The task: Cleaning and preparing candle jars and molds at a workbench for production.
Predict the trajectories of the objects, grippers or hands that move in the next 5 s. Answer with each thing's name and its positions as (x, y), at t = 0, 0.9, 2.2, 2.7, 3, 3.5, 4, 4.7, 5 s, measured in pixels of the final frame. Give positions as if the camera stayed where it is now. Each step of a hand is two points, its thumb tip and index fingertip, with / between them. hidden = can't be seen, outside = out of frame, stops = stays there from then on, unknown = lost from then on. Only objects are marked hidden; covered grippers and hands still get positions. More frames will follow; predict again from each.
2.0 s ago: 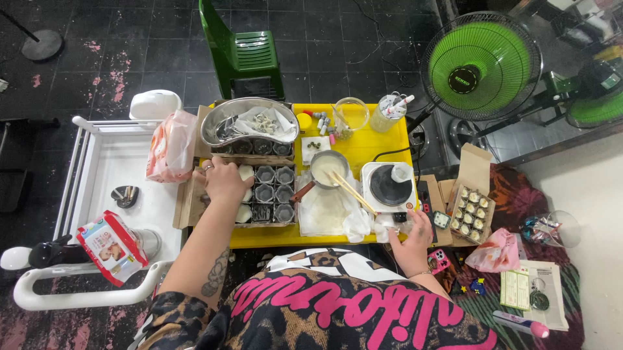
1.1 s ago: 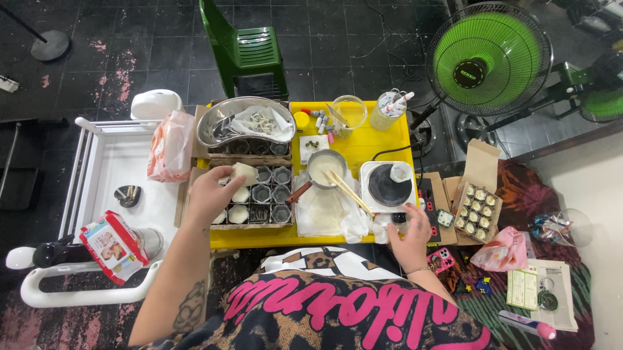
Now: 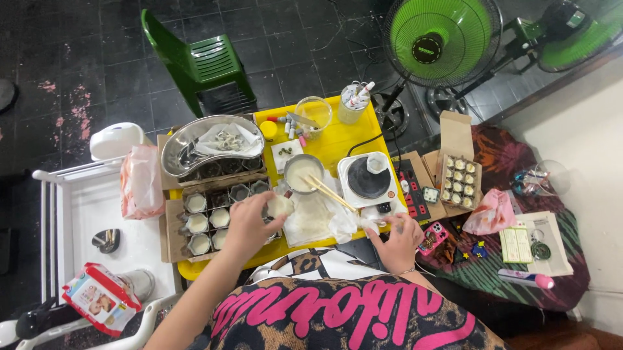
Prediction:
small glass jar of cream wax: (279, 206) (283, 216) (287, 210) (309, 212) (307, 211) (303, 212) (314, 220) (312, 215) (312, 215)
white wet wipe: (344, 226) (345, 231) (322, 230) (315, 229) (317, 229) (326, 217) (328, 216) (334, 205) (332, 207)
left hand: (284, 218)/(273, 196) (287, 228)/(279, 205) (289, 221)/(281, 197) (303, 219)/(308, 203) (299, 217)/(305, 203) (297, 220)/(302, 203) (319, 235)/(316, 207) (319, 226)/(311, 206) (320, 224)/(309, 209)
right hand: (369, 231)/(386, 220) (338, 228)/(343, 223) (330, 221)/(327, 215) (324, 223)/(325, 198) (323, 223)/(307, 207) (338, 210)/(330, 203) (342, 208)/(327, 199) (339, 218)/(337, 204) (335, 220)/(335, 205)

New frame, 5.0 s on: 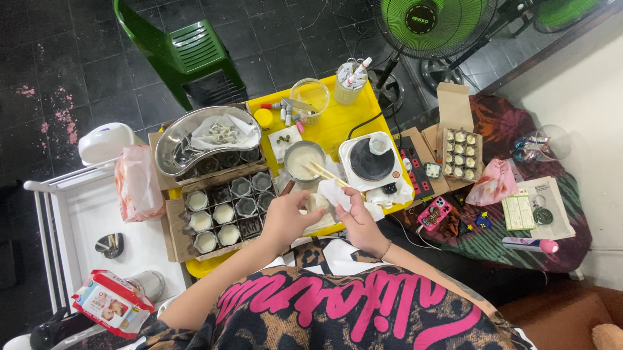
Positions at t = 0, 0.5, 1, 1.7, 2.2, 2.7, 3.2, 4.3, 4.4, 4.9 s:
white wet wipe: (334, 194) (334, 201) (337, 204) (333, 204) (335, 201) (322, 201) (328, 195) (323, 191) (325, 191) (323, 185)
left hand: (324, 213)/(312, 199) (320, 208)/(306, 211) (318, 209)/(306, 197) (321, 209)/(304, 192) (320, 209)/(304, 195) (322, 205)/(313, 198) (326, 203)/(322, 201) (329, 219)/(323, 194) stops
right hand: (338, 208)/(337, 192) (345, 204)/(341, 194) (347, 197)/(331, 187) (348, 191)/(329, 189) (359, 185)/(333, 183) (330, 206)/(326, 193) (336, 201)/(329, 195) (337, 194)/(327, 194) (339, 193)/(329, 194) (333, 204)/(324, 190)

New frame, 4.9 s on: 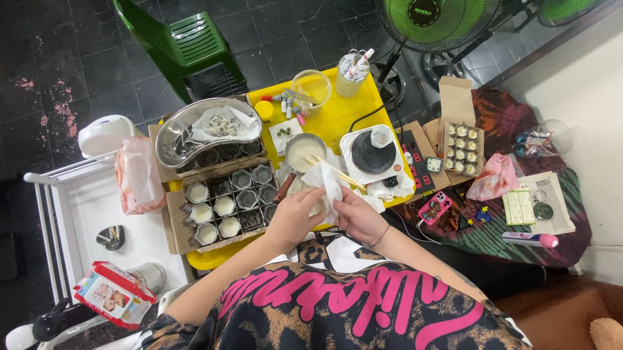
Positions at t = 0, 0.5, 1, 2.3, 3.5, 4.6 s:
small glass jar of cream wax: (319, 204) (329, 200) (325, 197) (317, 192) (320, 192) (322, 190)
white wet wipe: (325, 182) (334, 190) (332, 186) (341, 193) (340, 196) (334, 189)
left hand: (324, 214)/(323, 189) (332, 211)/(328, 187) (324, 206)/(327, 189) (314, 196)/(317, 184) (325, 206)/(320, 184) (326, 203)/(318, 180)
right hand: (335, 200)/(325, 186) (342, 187)/(331, 183) (343, 194)/(328, 183) (340, 198)/(337, 203) (340, 203)/(339, 212) (341, 193)/(330, 193)

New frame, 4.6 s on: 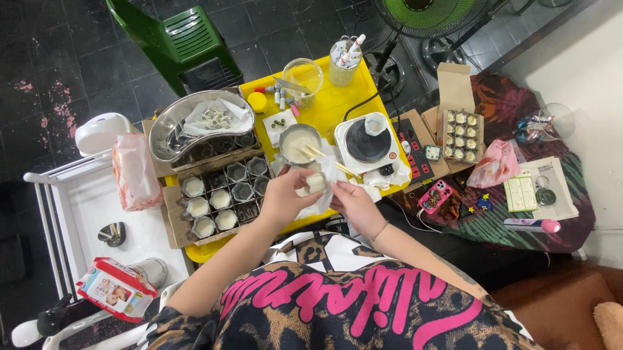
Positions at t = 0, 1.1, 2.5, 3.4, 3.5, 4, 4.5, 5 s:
small glass jar of cream wax: (315, 183) (310, 188) (312, 199) (310, 194) (311, 194) (309, 192) (307, 193) (307, 186)
white wet wipe: (328, 182) (325, 182) (326, 196) (318, 184) (320, 185) (327, 196) (318, 192) (323, 196)
left hand: (320, 196)/(312, 173) (315, 202)/(310, 177) (315, 214)/(310, 191) (318, 209)/(308, 183) (318, 208)/(309, 180) (319, 203)/(309, 179) (322, 207)/(316, 184) (310, 199)/(304, 178)
right hand: (335, 185)/(325, 186) (335, 182)/(325, 177) (336, 179)/(319, 186) (330, 183)/(324, 187) (332, 181)/(326, 184) (335, 182)/(324, 174) (326, 194)/(322, 182) (329, 197)/(325, 189)

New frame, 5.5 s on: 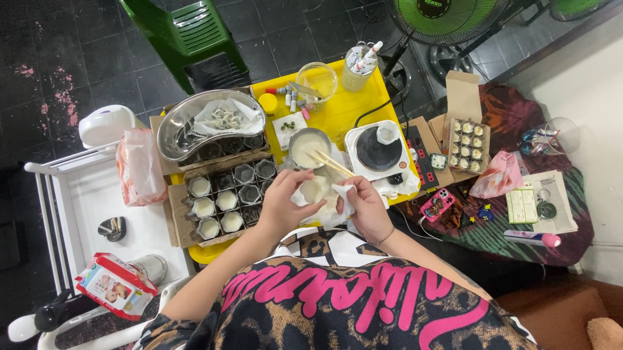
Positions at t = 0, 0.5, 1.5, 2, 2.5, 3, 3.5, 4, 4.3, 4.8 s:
small glass jar of cream wax: (314, 189) (318, 191) (313, 185) (313, 185) (313, 185) (314, 187) (325, 201) (331, 204) (328, 199) (335, 200)
white wet wipe: (342, 201) (332, 211) (344, 213) (350, 215) (353, 210) (357, 204) (341, 213) (349, 226) (354, 226) (386, 204)
left hand: (323, 202)/(311, 177) (328, 203)/(314, 181) (326, 195)/(309, 177) (327, 196)/(309, 177) (328, 198)/(312, 178) (327, 201)/(313, 178) (333, 217)/(328, 182) (332, 226)/(329, 180) (330, 221)/(326, 174) (338, 218)/(329, 173)
right hand: (350, 188)/(343, 187) (339, 206)/(335, 209) (341, 211)/(331, 203) (351, 201)/(351, 199) (344, 207)/(337, 201) (362, 193)/(356, 190) (344, 209)/(345, 208) (352, 218)/(355, 215) (358, 218)/(361, 215) (387, 187)/(384, 184)

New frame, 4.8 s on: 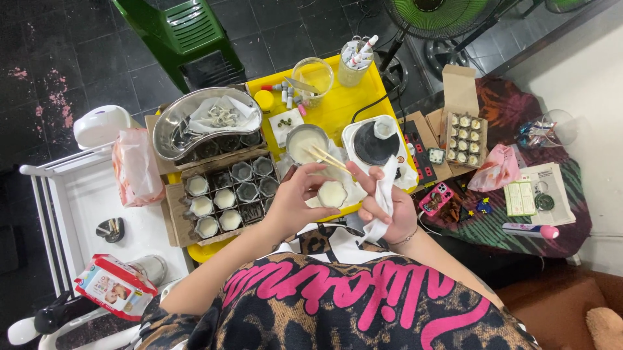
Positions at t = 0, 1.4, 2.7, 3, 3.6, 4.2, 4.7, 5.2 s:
small glass jar of cream wax: (332, 194) (353, 166) (354, 143) (359, 137) (362, 137) hidden hidden hidden
white wet wipe: (384, 197) (374, 197) (353, 193) stops
left hand: (336, 213)/(326, 168) (357, 181)/(356, 151) (355, 157)/(357, 122) (359, 152)/(363, 113) (363, 154)/(367, 113) (377, 152)/(390, 117) (378, 146)/(387, 121) (376, 156)/(383, 111)
right hand: (384, 181)/(381, 177) (380, 190)/(382, 185) (349, 210)/(339, 205) (356, 210)/(347, 204) (359, 204)/(356, 197) stops

